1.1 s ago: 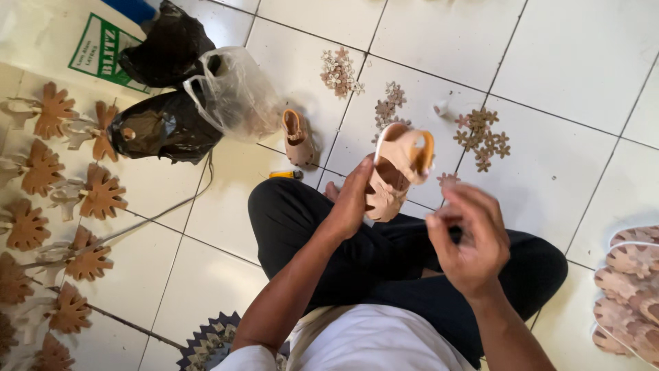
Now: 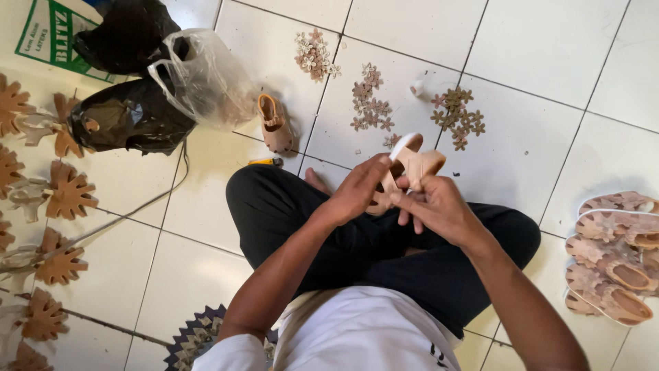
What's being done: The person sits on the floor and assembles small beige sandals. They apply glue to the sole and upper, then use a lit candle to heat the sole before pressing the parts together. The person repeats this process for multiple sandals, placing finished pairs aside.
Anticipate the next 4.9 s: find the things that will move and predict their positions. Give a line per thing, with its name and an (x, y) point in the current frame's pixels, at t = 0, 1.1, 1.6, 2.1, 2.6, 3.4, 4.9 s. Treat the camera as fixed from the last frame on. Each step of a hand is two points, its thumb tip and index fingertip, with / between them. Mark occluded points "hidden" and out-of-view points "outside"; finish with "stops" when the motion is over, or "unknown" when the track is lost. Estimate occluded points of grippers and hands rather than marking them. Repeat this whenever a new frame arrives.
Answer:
small beige sandal with flower decoration: (406, 171) (390, 167) (360, 158) (316, 161) (355, 161) (375, 157) (378, 158)
small white glue bottle: (417, 91) (417, 91) (417, 91) (418, 81) (451, 165) (432, 219) (420, 224)
left hand: (383, 160)/(400, 159) (365, 150)/(397, 158) (335, 145)/(373, 150) (295, 151)/(320, 149) (333, 146)/(363, 144) (344, 143)/(379, 137) (347, 144)/(381, 141)
right hand: (396, 198)/(394, 189) (421, 200)/(422, 198) (417, 163)/(424, 152) (404, 89)/(421, 84) (457, 180)/(455, 172) (454, 218)/(471, 212) (447, 224)/(465, 217)

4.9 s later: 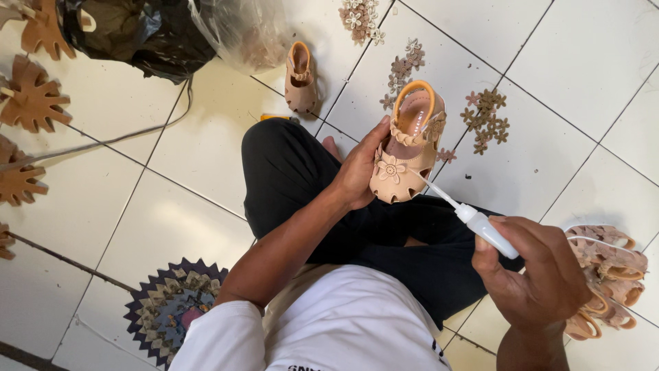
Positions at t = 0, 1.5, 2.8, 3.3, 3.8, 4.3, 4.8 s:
small beige sandal with flower decoration: (408, 144) (406, 146) (336, 120) (341, 118) (358, 105) (364, 102) (366, 103)
small white glue bottle: (484, 229) (488, 231) (457, 77) (450, 77) stops
small beige flower cutout: hidden hidden hidden (410, 98) (402, 121) (377, 120) (376, 123)
left hand: (382, 122)/(414, 127) (380, 123)/(412, 126) (315, 106)/(339, 106) (320, 101)/(346, 101) (336, 87)/(364, 88) (340, 84)/(369, 88) (341, 84)/(371, 89)
right hand: (480, 229)/(501, 226) (480, 233)/(499, 227) (441, 91)/(455, 87) (402, 92)/(408, 86) (409, 128)/(407, 129) (384, 124)/(383, 127) (382, 125)/(384, 128)

